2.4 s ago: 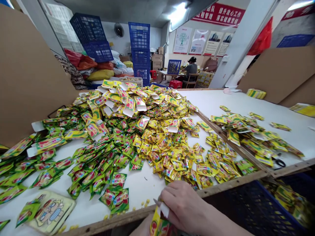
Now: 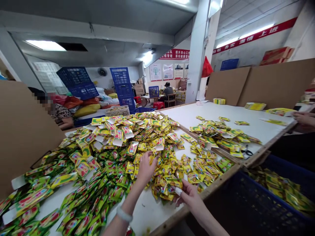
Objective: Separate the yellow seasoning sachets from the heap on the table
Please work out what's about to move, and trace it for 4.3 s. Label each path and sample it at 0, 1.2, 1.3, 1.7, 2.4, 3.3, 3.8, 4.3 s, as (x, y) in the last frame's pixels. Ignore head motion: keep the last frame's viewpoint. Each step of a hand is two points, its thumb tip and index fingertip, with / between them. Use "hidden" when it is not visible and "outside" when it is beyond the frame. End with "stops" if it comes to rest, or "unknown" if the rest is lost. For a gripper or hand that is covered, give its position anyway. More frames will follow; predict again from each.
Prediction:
small yellow carton: (159, 144) (143, 185) (144, 189) (148, 203) hidden hidden hidden hidden
bunch of seasoning sachets: (175, 184) (151, 156) (145, 165) (148, 182) hidden hidden hidden hidden
bunch of seasoning sachets: hidden hidden hidden hidden hidden (142, 172) (177, 160) (189, 173)
left hand: (157, 157)/(153, 152) (150, 183)/(149, 180) (153, 186)/(151, 185) (155, 201)/(156, 188) (136, 185)/(130, 181) (139, 174)/(137, 174) (164, 137)/(163, 137) (175, 136)/(171, 134)
right hand: (172, 189)/(170, 186) (152, 161)/(153, 159) (151, 167)/(148, 165) (159, 181)/(150, 183) (165, 158)/(161, 153) (149, 172)/(149, 169) (177, 160)/(174, 160) (191, 170)/(190, 167)

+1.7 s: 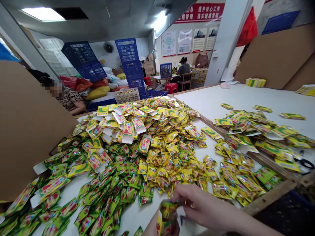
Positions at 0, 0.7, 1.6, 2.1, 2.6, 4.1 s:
bunch of seasoning sachets: hidden hidden (158, 184) (206, 172) (219, 187) hidden
left hand: outside/(177, 209) (150, 189)/(142, 182) (155, 187)/(151, 181) (185, 135)/(183, 134) (195, 130)/(191, 127) (197, 129)/(192, 125)
right hand: (185, 209)/(172, 212) (188, 167)/(182, 159) (168, 188)/(167, 181) (207, 174)/(198, 169) (224, 186)/(218, 177) (256, 121)/(252, 121)

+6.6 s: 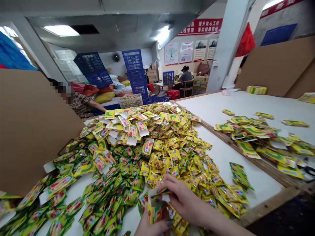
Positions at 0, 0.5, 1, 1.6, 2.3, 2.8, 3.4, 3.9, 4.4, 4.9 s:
small yellow carton: (157, 211) (164, 223) hidden hidden hidden hidden hidden hidden hidden hidden
small yellow carton: (148, 146) (148, 146) (148, 146) (148, 146) (148, 146) (151, 153) (153, 198) (160, 219) (175, 214) hidden
bunch of seasoning sachets: hidden hidden hidden (154, 186) (165, 189) (187, 171) (167, 184) (161, 201) hidden hidden
left hand: (173, 221)/(170, 207) outside/(175, 203) (136, 172)/(137, 169) (132, 209)/(137, 205) (153, 174)/(157, 171) (154, 163)/(155, 157) (164, 204)/(166, 200) (175, 232)/(172, 208) (183, 225)/(176, 192) (142, 196)/(142, 189)
right hand: (166, 197)/(156, 199) (168, 221)/outside (188, 153)/(185, 146) (159, 180)/(158, 181) (166, 185)/(166, 183) (188, 168)/(186, 166) (165, 187)/(159, 183) (175, 206)/(164, 212) (186, 210)/(183, 218) (152, 190)/(150, 182)

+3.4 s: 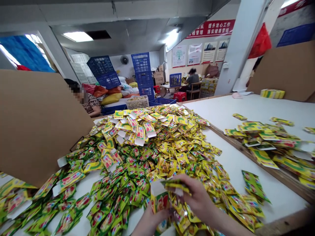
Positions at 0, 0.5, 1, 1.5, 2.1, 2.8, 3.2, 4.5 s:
small yellow carton: (160, 200) (167, 223) (182, 219) hidden hidden hidden hidden hidden
small yellow carton: (140, 135) (140, 135) (140, 135) (140, 135) (140, 135) (140, 135) (140, 135) (161, 204)
bunch of seasoning sachets: (176, 187) (169, 204) hidden hidden hidden hidden hidden hidden
bunch of seasoning sachets: hidden hidden hidden hidden (145, 191) (159, 195) (179, 179) (167, 186)
left hand: (172, 207)/(174, 204) outside/(180, 213) (193, 232)/(183, 196) (148, 197)/(148, 190) (146, 195)/(145, 190) (156, 197)/(150, 184) (148, 158)/(145, 154) (172, 218)/(170, 212)
right hand: (174, 189)/(167, 186) (184, 211)/(172, 216) (196, 216)/(192, 225) (159, 192)/(157, 183) (166, 194)/(160, 186) (172, 193)/(168, 192) (180, 178)/(176, 174) (169, 188)/(171, 180)

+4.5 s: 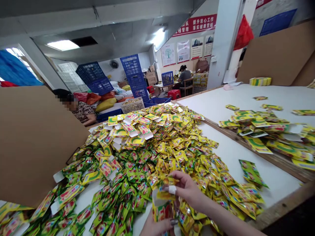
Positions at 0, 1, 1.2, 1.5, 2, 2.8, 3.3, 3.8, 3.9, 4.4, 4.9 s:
small yellow carton: (136, 141) (136, 141) (136, 141) (136, 141) (136, 141) (144, 152) (145, 199) (164, 222) (167, 221) (196, 184) hidden
bunch of seasoning sachets: hidden hidden hidden hidden (152, 193) (180, 181) (164, 206) (165, 206) (171, 209) hidden hidden
left hand: (174, 221)/(173, 214) (147, 192)/(144, 185) (148, 193)/(145, 186) (144, 192)/(142, 186) (146, 194)/(150, 191) (147, 156)/(147, 153) (151, 189)/(152, 184) (179, 235)/(175, 210) outside/(179, 208) (184, 221)/(177, 190) (146, 210)/(143, 205)
right hand: (169, 190)/(170, 182) (222, 141)/(218, 139) (180, 162)/(177, 158) (159, 177)/(155, 176) (156, 186)/(155, 183) (176, 174)/(175, 172) (169, 208)/(162, 209) (179, 211)/(169, 221) (183, 215)/(169, 214) (209, 177)/(204, 180) (165, 172)/(160, 171)

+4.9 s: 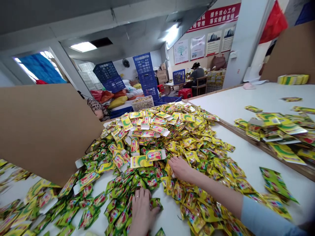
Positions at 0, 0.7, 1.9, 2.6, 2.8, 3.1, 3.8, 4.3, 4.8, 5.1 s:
small yellow carton: (141, 161) (141, 161) (141, 161) (141, 161) (141, 161) (141, 161) (145, 161) (164, 183) (170, 191) (175, 202)
bunch of seasoning sachets: (170, 168) (172, 197) (180, 191) hidden hidden hidden hidden hidden hidden hidden
bunch of seasoning sachets: hidden hidden hidden hidden (170, 166) (168, 170) hidden hidden (188, 171) (176, 183)
left hand: (155, 203)/(153, 199) (168, 191)/(170, 189) unknown
right hand: (175, 170)/(170, 168) (175, 198)/(171, 188) (192, 201)/(181, 202) (225, 144)/(222, 138) (175, 163)/(175, 158) (170, 168)/(171, 169) (186, 203)/(187, 205) (177, 198)/(178, 204) (194, 174)/(199, 177) (187, 187)/(189, 198)

